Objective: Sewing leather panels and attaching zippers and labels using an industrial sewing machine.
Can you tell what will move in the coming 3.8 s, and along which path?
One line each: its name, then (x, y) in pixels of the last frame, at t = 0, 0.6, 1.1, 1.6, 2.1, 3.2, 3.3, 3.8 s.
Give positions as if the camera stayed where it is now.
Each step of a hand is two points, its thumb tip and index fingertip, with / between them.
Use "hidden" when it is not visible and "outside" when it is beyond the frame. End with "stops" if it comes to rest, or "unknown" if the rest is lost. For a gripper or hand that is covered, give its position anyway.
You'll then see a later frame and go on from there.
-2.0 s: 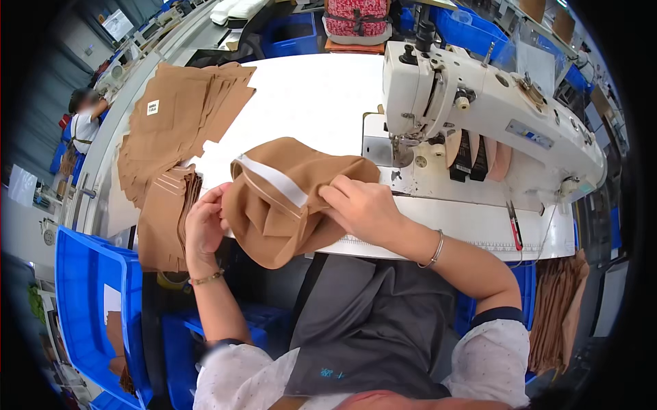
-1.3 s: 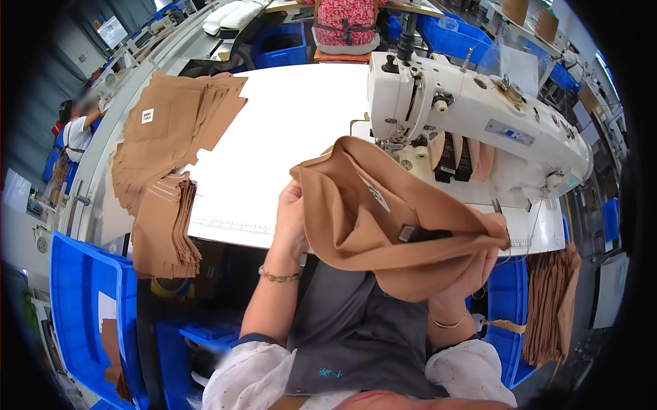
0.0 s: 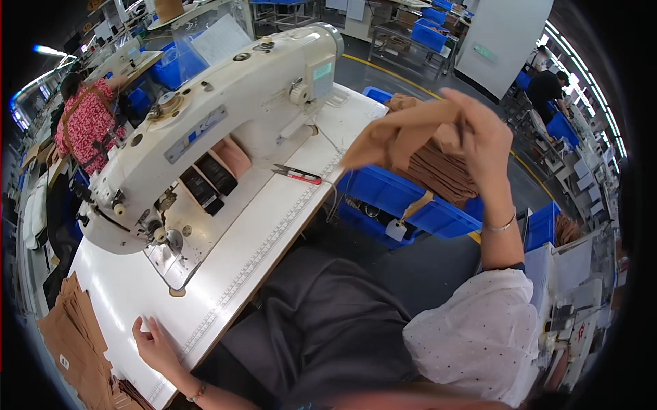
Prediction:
sewn brown fabric pouch: (411, 131) (437, 134) (405, 146) stops
brown panel with white logo patch: (70, 354) (70, 354) (70, 354) (75, 361) (124, 359) (153, 335) (138, 300) (173, 300)
brown panel with white stripe: outside outside outside outside outside (154, 355) (168, 362) (168, 342)
left hand: (149, 318)/(139, 319) (150, 323)/(144, 322) (148, 333)/(142, 332) (96, 361)/(99, 367) (167, 328)/(172, 332) (129, 332)/(132, 334) (154, 310)/(148, 310) (154, 293)/(146, 300)
right hand: (461, 112)/(446, 91) (433, 147)/(443, 121) (410, 143)/(408, 122) (408, 123)/(405, 101) (255, 296)/(234, 277) (214, 332)/(188, 320) (216, 335)/(192, 323) (226, 348)/(208, 333)

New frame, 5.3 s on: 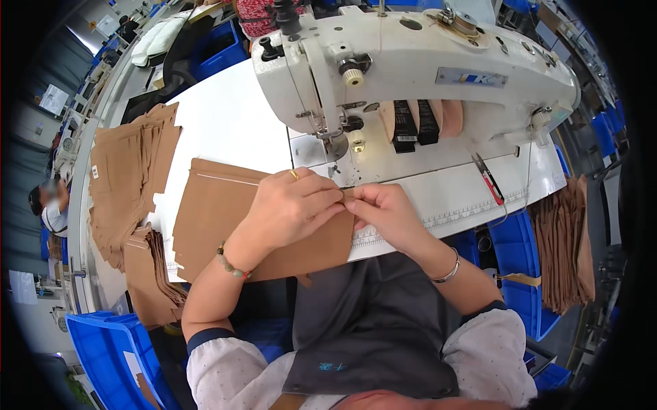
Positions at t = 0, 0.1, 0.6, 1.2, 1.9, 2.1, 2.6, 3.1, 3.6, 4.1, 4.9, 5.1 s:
brown panel with white stripe: (257, 228) (259, 224) (258, 220) (258, 224) (258, 229) (259, 230) (260, 224) (260, 224) (260, 224) (259, 224) (263, 229) (253, 248)
left hand: (333, 207)/(335, 196) (333, 200)/(337, 193) (334, 197)/(333, 191) (328, 202)/(322, 205) (323, 209)/(317, 212) (322, 199)/(322, 205) (330, 211)/(324, 202) (331, 209)/(325, 206) (332, 211)/(319, 212) (332, 209)/(320, 210) (294, 179)/(293, 179) (237, 187)/(235, 189)
right hand: (344, 207)/(338, 208) (348, 201)/(339, 200) (348, 206)/(339, 204) (341, 219)/(338, 214) (338, 222)/(343, 218) (339, 222)/(342, 217) (343, 213)/(342, 209) (340, 215)/(338, 210) (342, 214)/(345, 212) (340, 217)/(340, 210) (328, 253)/(333, 247) (336, 262)/(341, 258)

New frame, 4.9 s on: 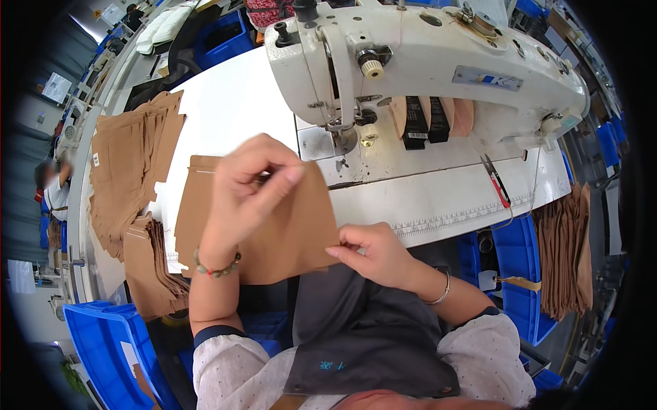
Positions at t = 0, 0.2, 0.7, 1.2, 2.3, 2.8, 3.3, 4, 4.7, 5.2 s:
brown panel with white stripe: (267, 225) (256, 239) (180, 285) (267, 220) (262, 214) (265, 215) (267, 214) (272, 213) (261, 208) (262, 198)
left hand: (299, 174)/(298, 174) (240, 181)/(239, 183) (97, 189)/(95, 183) (321, 154)/(321, 156) (327, 152)/(322, 154) (325, 140)/(320, 140) (325, 137)/(319, 137) (315, 153)/(303, 141) (320, 190)/(333, 173) (309, 167)/(316, 151)
right hand: (331, 250)/(336, 244) (339, 260)/(344, 256) (247, 298)/(257, 290) (357, 229)/(365, 225) (353, 179)/(340, 170) (353, 172)/(348, 166) (354, 170)/(350, 163) (355, 220)/(345, 208) (351, 222)/(345, 207) (348, 199)/(344, 187)

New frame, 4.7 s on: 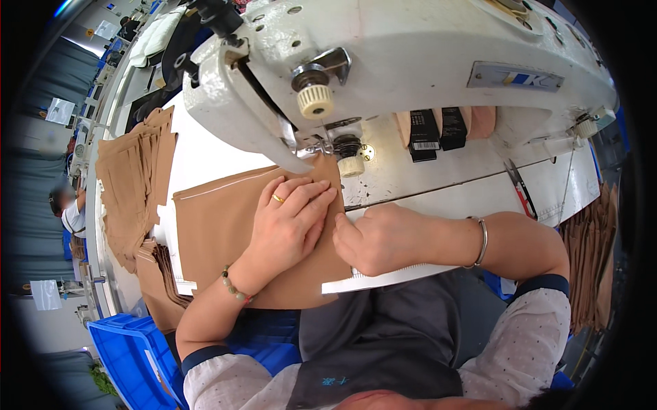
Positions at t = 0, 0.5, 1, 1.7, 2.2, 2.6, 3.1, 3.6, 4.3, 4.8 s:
brown panel with white stripe: (257, 234) (257, 224) (252, 221) stops
black barcode label: hidden hidden (417, 128) (419, 125) (361, 209) (350, 200) (345, 208) (337, 218) (326, 185) (326, 184)
black printed label: hidden hidden (456, 124) (456, 124) (456, 124) (456, 124) (452, 127) (341, 218) (322, 189) (322, 188)
left hand: (319, 209)/(332, 190) (306, 184)/(312, 166) (172, 227)/(175, 227) (237, 205)/(233, 198) (363, 201)/(370, 203) (352, 196)/(358, 195) (349, 197)/(358, 201) (347, 206)/(343, 202) (315, 191)/(311, 179) (312, 188)/(310, 180)
right hand: (355, 243)/(348, 227) (352, 217)/(346, 204) (351, 243)/(351, 233) (436, 157)/(433, 144) (381, 245)/(381, 238) (430, 164)/(430, 155) (458, 144)/(457, 134) (357, 236)/(371, 222) (354, 190)/(356, 178) (354, 188)/(356, 179)

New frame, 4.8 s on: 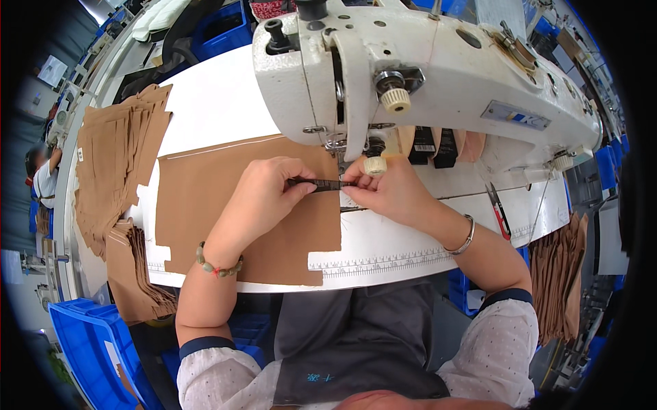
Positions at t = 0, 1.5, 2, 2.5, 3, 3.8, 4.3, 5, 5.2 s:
brown panel with white logo patch: hidden hidden hidden (284, 236) (284, 236) (284, 236) (284, 236) (299, 275) (299, 274)
brown panel with white stripe: (246, 212) (247, 206) (245, 214) (214, 186) (214, 186) (214, 186) (230, 178) (251, 204) (251, 203)
black barcode label: (320, 186) (291, 249) (303, 215) (313, 188) (321, 187) (319, 187) (304, 185) hidden hidden
black printed label: (326, 186) (297, 249) (310, 216) (320, 189) (327, 186) (322, 186) (310, 184) hidden hidden
left hand: (309, 187)/(308, 179) (292, 242)/(287, 242) (352, 315)/(347, 313) (313, 183)/(310, 182) (319, 179)/(315, 179) (320, 176)/(316, 176) (261, 149)/(240, 138) (297, 231)/(318, 189) (296, 230)/(321, 190)
right hand: (347, 192)/(349, 184) (344, 246)/(345, 243) (341, 227)/(330, 224) (352, 181)/(355, 176) (360, 174)/(373, 176) (350, 200)/(345, 191) (352, 204)/(345, 197) (356, 209)/(340, 194) (355, 210)/(345, 196)

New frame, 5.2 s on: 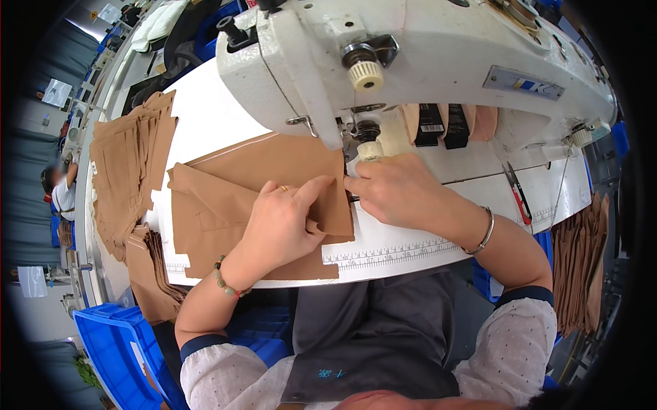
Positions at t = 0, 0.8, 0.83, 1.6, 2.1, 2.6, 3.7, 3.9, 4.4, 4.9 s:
brown panel with white logo patch: (308, 269) (307, 268) (307, 268) (301, 259) (311, 238) (321, 235) (277, 179) (277, 202) (314, 267) hidden
brown panel with white stripe: (257, 200) (254, 201) (253, 201) (246, 196) (248, 182) (247, 182) (232, 141) (238, 164) (264, 233) (272, 245)
left hand: (306, 223)/(328, 181) (320, 205)/(336, 189) (318, 207)/(336, 190) (312, 205)/(342, 178) (317, 191)/(336, 172) (323, 207)/(336, 199) (265, 154)/(261, 123) (260, 191)/(251, 167) (285, 213)/(286, 201) (306, 172)/(306, 160)
right hand: (365, 199)/(354, 185) (361, 186)/(353, 180) (362, 183)/(353, 177) (363, 183)/(350, 170) (365, 176)/(357, 169) (372, 203)/(349, 202) (357, 199)/(341, 188) (336, 237)/(313, 220) (337, 226)/(343, 216) (337, 216)/(337, 208)

